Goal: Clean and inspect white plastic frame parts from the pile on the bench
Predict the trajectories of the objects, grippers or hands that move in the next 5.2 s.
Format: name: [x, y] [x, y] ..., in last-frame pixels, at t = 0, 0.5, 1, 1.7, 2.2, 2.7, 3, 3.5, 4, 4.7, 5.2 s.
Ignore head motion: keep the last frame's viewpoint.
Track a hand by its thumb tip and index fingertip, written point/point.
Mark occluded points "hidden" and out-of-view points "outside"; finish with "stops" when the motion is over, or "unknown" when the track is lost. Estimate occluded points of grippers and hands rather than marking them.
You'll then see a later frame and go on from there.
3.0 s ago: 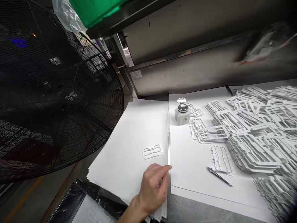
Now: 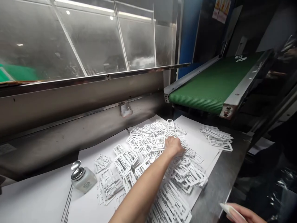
white plastic frame: hidden [161, 188] outside outside outside outside outside outside outside outside outside
left hand: [186, 144]/[181, 142] [162, 182]/[160, 180] outside outside outside outside outside outside outside outside outside

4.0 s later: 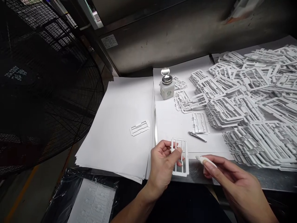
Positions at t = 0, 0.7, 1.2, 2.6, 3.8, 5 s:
white pointed cleaning tool: [206, 162] [200, 153] [198, 155] [195, 161] [198, 157] [210, 141]
left hand: [182, 147]/[178, 149] [187, 151]/[185, 146] [191, 155]/[188, 148] [170, 138]/[182, 146] [177, 143]/[181, 144] [173, 140]/[186, 145]
right hand: [205, 163]/[202, 159] [198, 156]/[197, 150] [197, 158]/[195, 151] [192, 163]/[190, 156] [199, 162]/[195, 152] [210, 142]/[207, 138]

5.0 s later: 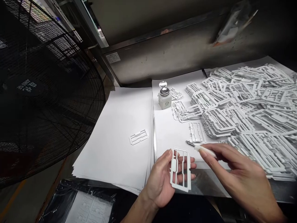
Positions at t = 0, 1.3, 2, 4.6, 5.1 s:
white plastic frame: [181, 170] [179, 160] [177, 172] outside outside
white plastic frame: [139, 137] [139, 137] [139, 137] outside outside
white pointed cleaning tool: [205, 151] [193, 178] [180, 155] outside outside
left hand: [171, 149]/[183, 154] [169, 146]/[175, 148] [165, 146]/[187, 159] outside outside
right hand: [205, 152]/[202, 147] [192, 180]/[189, 174] [184, 155]/[179, 153] outside unknown

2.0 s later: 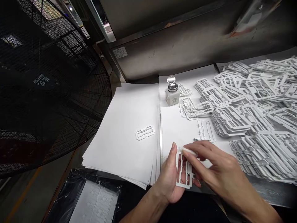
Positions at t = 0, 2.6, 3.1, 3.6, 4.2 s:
white plastic frame: [185, 169] outside outside outside outside
white plastic frame: [145, 133] outside outside outside outside
white pointed cleaning tool: [189, 152] [95, 216] outside outside outside
left hand: [172, 143]/[196, 156] outside outside outside outside
right hand: [194, 152]/[187, 150] outside/[102, 211] unknown

